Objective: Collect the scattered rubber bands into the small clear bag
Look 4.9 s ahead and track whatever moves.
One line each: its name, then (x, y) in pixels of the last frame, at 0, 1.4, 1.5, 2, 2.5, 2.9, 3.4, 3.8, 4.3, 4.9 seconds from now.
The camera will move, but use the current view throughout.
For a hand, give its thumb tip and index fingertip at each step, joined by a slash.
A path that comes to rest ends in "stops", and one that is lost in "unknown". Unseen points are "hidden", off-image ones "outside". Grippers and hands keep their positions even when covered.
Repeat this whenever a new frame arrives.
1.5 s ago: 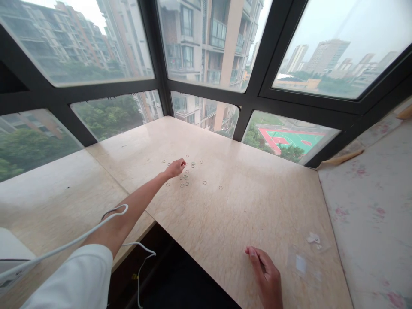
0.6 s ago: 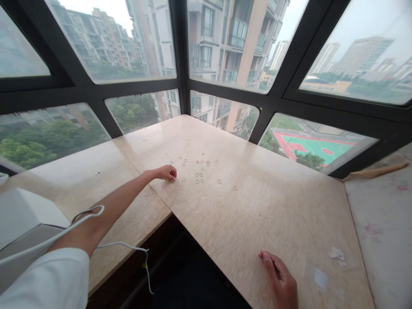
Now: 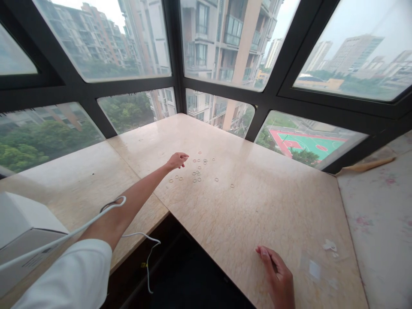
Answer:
tan rubber band: hidden hidden hidden (206, 159) (185, 149) (179, 145) (178, 149) stops
left hand: (189, 159)/(189, 159) (181, 165)/(181, 163) (192, 165)/(192, 160) (205, 160)/(206, 161) (186, 151)/(187, 147) (182, 143)/(181, 143) (180, 144)/(181, 143) (193, 162)/(192, 160) (195, 177)/(197, 176) (182, 167)/(184, 169)

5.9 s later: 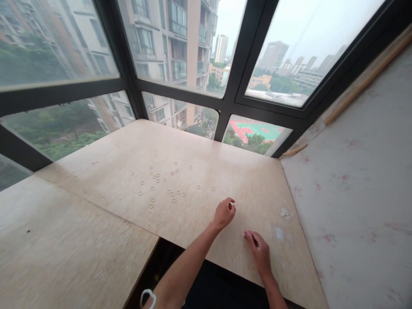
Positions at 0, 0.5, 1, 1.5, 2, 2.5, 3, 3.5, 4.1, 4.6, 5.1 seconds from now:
tan rubber band: (214, 189) (214, 189) (214, 189) (214, 189) (214, 189) (214, 189) (213, 187) (220, 191) (282, 218) (289, 227) hidden
left hand: (231, 206)/(233, 203) (237, 220)/(240, 220) (238, 216)/(239, 216) (237, 218)/(239, 217) (230, 219)/(234, 216) (222, 220)/(228, 211) (223, 225)/(233, 218) (224, 224)/(233, 222) (227, 222)/(234, 223) (227, 224)/(232, 228) (206, 209)/(208, 212)
right hand: (247, 235)/(245, 234) (249, 233)/(246, 233) (256, 232)/(248, 235) (256, 231)/(255, 248) (254, 233)/(253, 251) (247, 213)/(239, 210) (211, 186)/(213, 186) (218, 192)/(220, 193) (285, 217)/(283, 218) (294, 228)/(288, 225) (267, 242)/(255, 242)

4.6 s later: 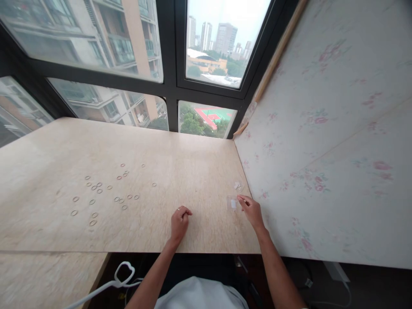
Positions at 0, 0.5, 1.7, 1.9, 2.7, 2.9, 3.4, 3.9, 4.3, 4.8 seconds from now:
tan rubber band: (154, 185) (154, 185) (162, 183) (186, 182) hidden hidden hidden hidden hidden hidden
tan rubber band: (143, 166) (143, 166) (143, 166) (143, 166) (143, 166) (143, 166) (143, 166) (143, 166) (142, 169) (149, 176)
left hand: (184, 214)/(190, 216) (160, 207)/(163, 209) (163, 184)/(162, 186) (187, 182)/(186, 184) (229, 193)/(232, 194) (213, 192)/(215, 191) (172, 205)/(176, 202) (163, 212)/(168, 210) stops
right hand: (239, 198)/(237, 196) (220, 217)/(213, 220) (223, 214)/(216, 220) (223, 214)/(216, 220) (225, 213)/(218, 220) (224, 214)/(217, 220) (209, 203)/(204, 210) (146, 173)/(144, 169) (141, 170)/(143, 168) (145, 175)/(149, 174)

